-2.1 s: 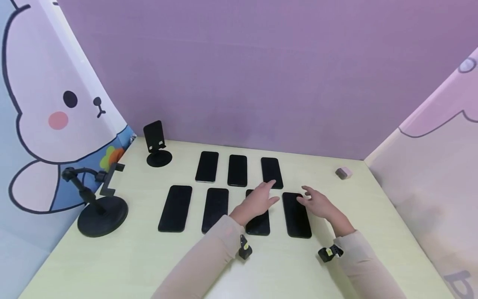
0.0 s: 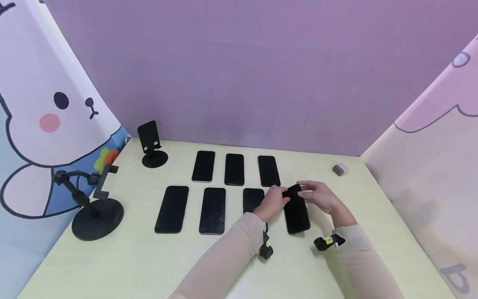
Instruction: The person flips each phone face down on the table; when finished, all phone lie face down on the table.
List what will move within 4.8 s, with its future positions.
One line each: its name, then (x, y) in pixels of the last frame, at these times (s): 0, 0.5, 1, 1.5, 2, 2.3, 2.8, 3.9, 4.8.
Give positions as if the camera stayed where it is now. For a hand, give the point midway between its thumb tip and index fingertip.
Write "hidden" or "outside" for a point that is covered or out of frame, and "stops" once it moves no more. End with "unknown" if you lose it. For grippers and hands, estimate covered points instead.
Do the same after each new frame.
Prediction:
left hand: (287, 194) (292, 189) (291, 184) (287, 185) (283, 192) (283, 194) (282, 195) (247, 194) (248, 195)
right hand: (297, 189) (297, 186) (292, 188) (291, 193) (292, 197) (292, 198) (292, 199) (259, 198) (259, 195)

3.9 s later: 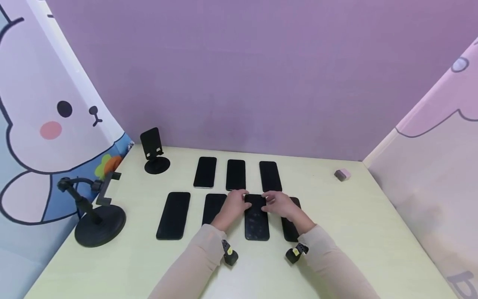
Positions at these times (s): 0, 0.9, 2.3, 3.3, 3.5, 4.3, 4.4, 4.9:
left hand: (248, 199) (249, 200) (258, 191) (250, 196) (249, 198) (245, 199) (242, 198) (208, 197)
right hand: (261, 203) (260, 200) (260, 191) (258, 202) (258, 203) (255, 201) (252, 200) (223, 202)

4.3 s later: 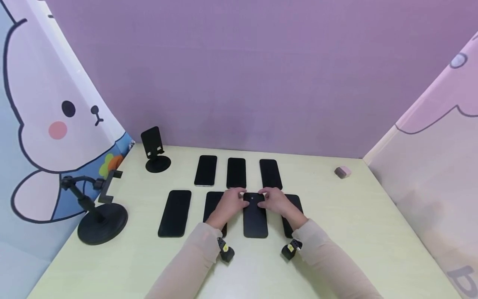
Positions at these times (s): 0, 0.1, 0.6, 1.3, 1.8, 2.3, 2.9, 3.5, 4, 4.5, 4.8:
left hand: (246, 197) (243, 196) (208, 195) (207, 198) (209, 198) (213, 196) (219, 191) (217, 188) (214, 187) (208, 195) (207, 197)
right hand: (256, 199) (252, 198) (224, 200) (220, 200) (221, 197) (222, 192) (222, 189) (220, 190) (218, 195) (218, 201) (217, 201)

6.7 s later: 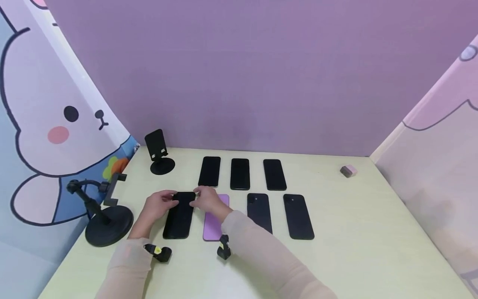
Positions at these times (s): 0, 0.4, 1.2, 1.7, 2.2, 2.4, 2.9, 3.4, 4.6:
left hand: (174, 197) (175, 200) (178, 198) (181, 194) (179, 189) (178, 189) (176, 187) (171, 196) (178, 192)
right hand: (190, 198) (187, 201) (186, 196) (184, 191) (182, 191) (182, 191) (180, 199) (182, 202) (194, 192)

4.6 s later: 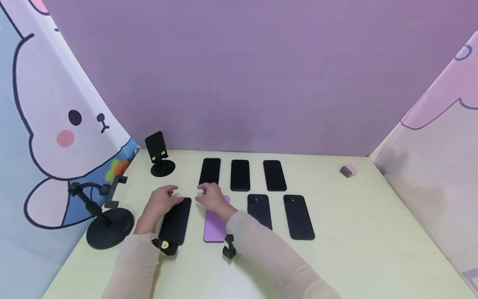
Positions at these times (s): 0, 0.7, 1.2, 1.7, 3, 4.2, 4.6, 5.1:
left hand: (178, 194) (200, 179) (201, 181) (201, 181) (207, 177) (211, 169) (209, 170) (200, 176)
right hand: (195, 193) (211, 180) (212, 180) (213, 179) (214, 172) (212, 173) (211, 175) (210, 179)

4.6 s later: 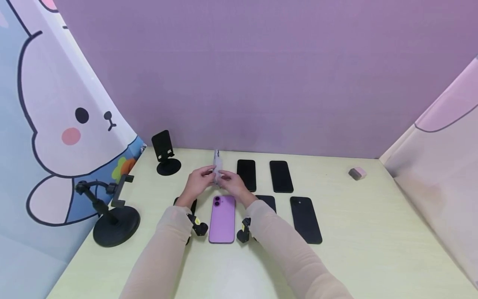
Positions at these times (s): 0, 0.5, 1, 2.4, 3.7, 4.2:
left hand: (214, 170) (206, 176) (205, 179) (236, 176) (239, 181) (244, 178)
right hand: (216, 175) (215, 178) (216, 179) (245, 177) (249, 180) (250, 173)

